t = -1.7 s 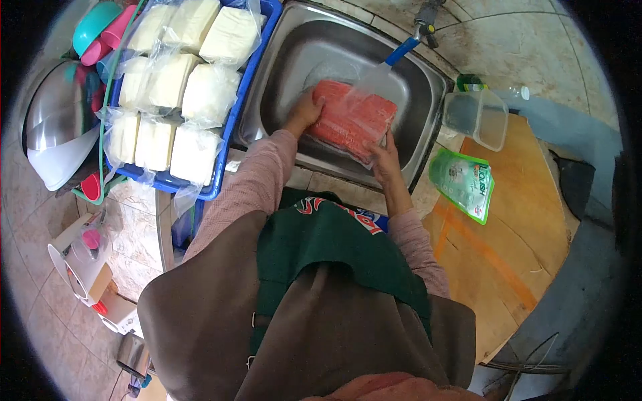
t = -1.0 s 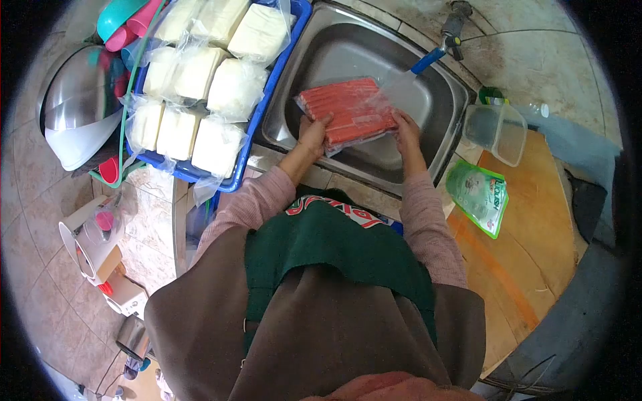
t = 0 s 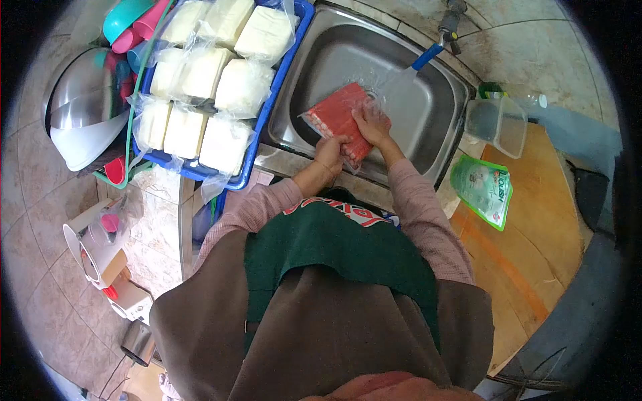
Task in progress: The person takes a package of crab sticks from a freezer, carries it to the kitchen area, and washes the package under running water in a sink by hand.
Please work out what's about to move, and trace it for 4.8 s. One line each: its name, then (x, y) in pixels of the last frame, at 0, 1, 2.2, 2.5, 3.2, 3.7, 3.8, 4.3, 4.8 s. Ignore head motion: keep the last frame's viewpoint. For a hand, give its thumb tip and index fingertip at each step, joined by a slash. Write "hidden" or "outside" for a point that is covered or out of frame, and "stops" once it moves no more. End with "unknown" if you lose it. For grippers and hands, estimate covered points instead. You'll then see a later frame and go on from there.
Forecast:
red plastic package of crab sticks: (344, 121) (345, 121) (366, 102) (352, 104) (386, 108) (388, 119) (388, 119) (385, 118) (369, 111)
left hand: (348, 136)/(346, 140) (351, 136)/(348, 138) (353, 132)/(353, 101) (347, 132)/(364, 113) (379, 124)/(383, 112) (367, 104)/(356, 93) (369, 106)/(364, 108) (371, 107)/(372, 114) (345, 105)/(344, 114)
right hand: (352, 114)/(362, 104) (349, 105)/(356, 91) (399, 86)/(360, 88) (382, 116)/(366, 118) (399, 126)/(394, 120) (403, 139)/(397, 132) (405, 139)/(398, 133) (401, 136)/(395, 134) (387, 129)/(401, 121)

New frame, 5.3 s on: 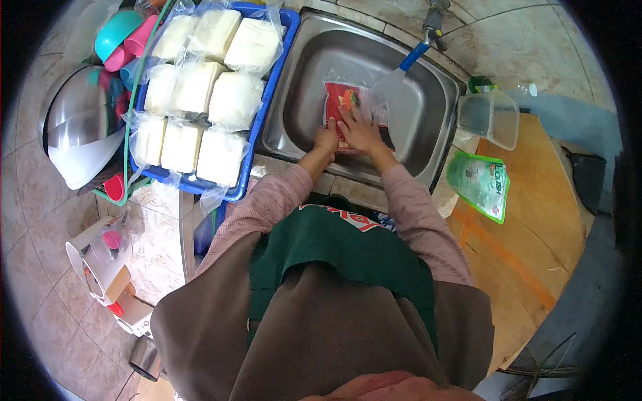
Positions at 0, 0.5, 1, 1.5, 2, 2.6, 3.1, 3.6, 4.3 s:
red plastic package of crab sticks: (354, 116) (346, 112) (347, 98) (349, 98) (351, 98) (361, 99) (360, 97) (360, 99) (359, 115)
left hand: (332, 118)/(332, 129) (323, 117)/(325, 128) (327, 102)/(329, 114) (324, 101)/(331, 114) (347, 111)/(336, 116) (348, 107)/(342, 118) (367, 120)/(358, 98) (372, 114)/(373, 100) (368, 108)/(357, 86)
right hand: (339, 125)/(341, 107) (333, 108)/(345, 89) (358, 116)/(373, 105) (376, 116)/(376, 118) (378, 112)/(378, 117) (370, 116)/(369, 112) (373, 121)/(368, 121) (378, 120)/(366, 118) (375, 136)/(366, 134)

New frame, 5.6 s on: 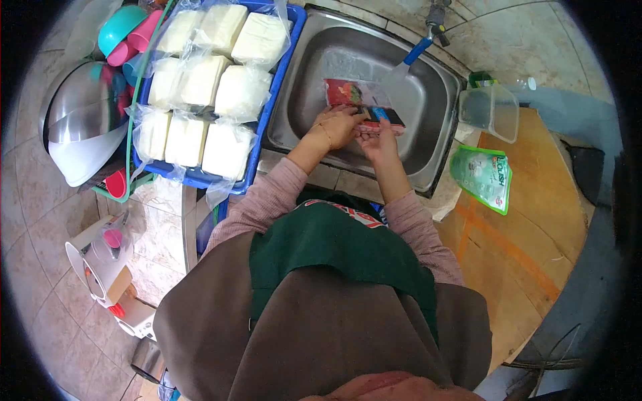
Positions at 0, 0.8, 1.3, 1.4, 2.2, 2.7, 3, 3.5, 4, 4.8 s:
red plastic package of crab sticks: (361, 104) (364, 101) (362, 100) (361, 100) (359, 100) (360, 99) (353, 100) (348, 97) (349, 91) (369, 107)
left hand: (357, 131)/(364, 113) (354, 123)/(363, 104) (352, 118)/(361, 103) (351, 119)/(360, 104) (349, 125)/(364, 102) (351, 126)/(366, 103) (350, 126)/(361, 105) (348, 125)/(356, 101) (350, 117)/(358, 93) (369, 135)/(372, 108)
right hand: (383, 118)/(370, 117) (395, 110)/(372, 111) (400, 110)/(378, 110) (399, 111)/(378, 110) (394, 112)/(377, 113) (394, 110)/(377, 108) (386, 111)/(374, 108) (383, 103)/(372, 102) (384, 99)/(376, 96) (378, 97)/(385, 98)

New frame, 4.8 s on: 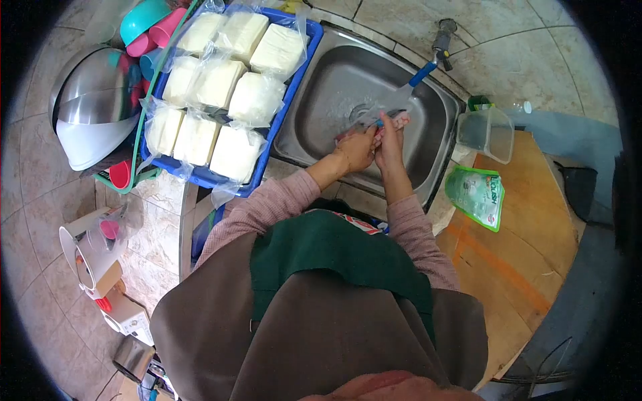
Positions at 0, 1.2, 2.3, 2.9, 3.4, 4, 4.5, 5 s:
red plastic package of crab sticks: (373, 124) (363, 111) (388, 117) (395, 118) (395, 117) (397, 115) (379, 106) (368, 103)
left hand: (371, 150)/(376, 126) (371, 123)/(372, 122) (365, 104)/(376, 108) (374, 106)/(389, 107) (371, 107)/(384, 105) (381, 113)/(389, 115) (362, 104)/(370, 105) (348, 97)/(355, 99)
right hand: (383, 115)/(388, 117) (383, 126)/(373, 123) (405, 136)/(402, 131) (410, 139)/(407, 131) (411, 139)/(413, 131) (416, 137)/(418, 136) (407, 122)/(402, 119) (397, 122)/(386, 115)

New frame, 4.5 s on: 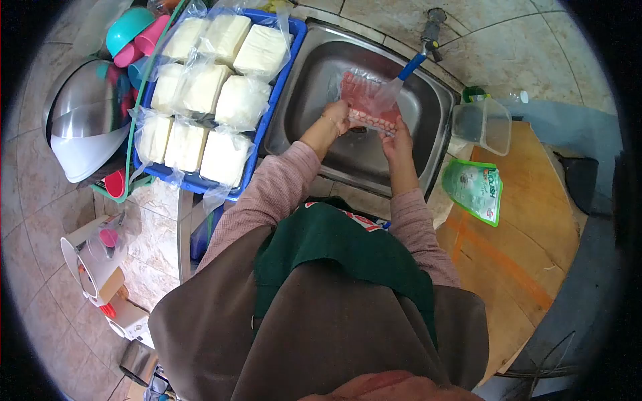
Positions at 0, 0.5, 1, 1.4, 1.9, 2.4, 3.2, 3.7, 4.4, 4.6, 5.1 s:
red plastic package of crab sticks: (370, 101) (358, 99) (350, 96) (348, 96) (348, 97) (349, 96) (346, 101) (348, 112) (349, 118) (352, 118) (344, 134)
left hand: (352, 100)/(360, 101) (337, 93)/(345, 95) (348, 105)/(348, 109) (359, 105)/(362, 116) (352, 110)/(359, 114) (356, 109)/(359, 112) (355, 119)/(360, 122) (353, 129)/(356, 133) (355, 137)/(357, 141) (355, 137)/(356, 141) (349, 150)/(351, 155)
right hand: (399, 116)/(395, 114) (389, 117)/(378, 110) (380, 117)/(368, 110) (378, 117)/(366, 114) (375, 117)/(363, 116) (375, 117)/(368, 118) (360, 119)/(363, 110) (347, 112)/(356, 96) (347, 104)/(356, 91) (343, 115)/(350, 99) (341, 124)/(344, 108)

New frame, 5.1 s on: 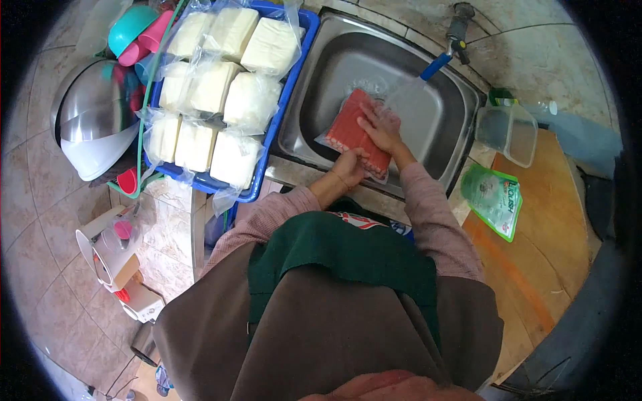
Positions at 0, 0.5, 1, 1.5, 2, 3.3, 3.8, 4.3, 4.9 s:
red plastic package of crab sticks: (361, 132) (359, 130) (359, 125) (365, 126) (378, 123) (388, 113) (386, 126) (387, 129) (389, 120)
left hand: (365, 151)/(367, 156) (362, 149)/(364, 155) (361, 143)/(362, 149) (366, 145)/(372, 147) (376, 140)/(384, 136) (375, 112)/(340, 93) (406, 134)/(408, 113) unknown
right hand: (359, 121)/(362, 103) (361, 123)/(371, 108) (358, 112)/(368, 95) (349, 121)/(357, 100) (363, 114)/(365, 96) (391, 133)/(387, 132) (390, 146)/(386, 139) (394, 150)/(393, 143) (399, 140)/(398, 135)

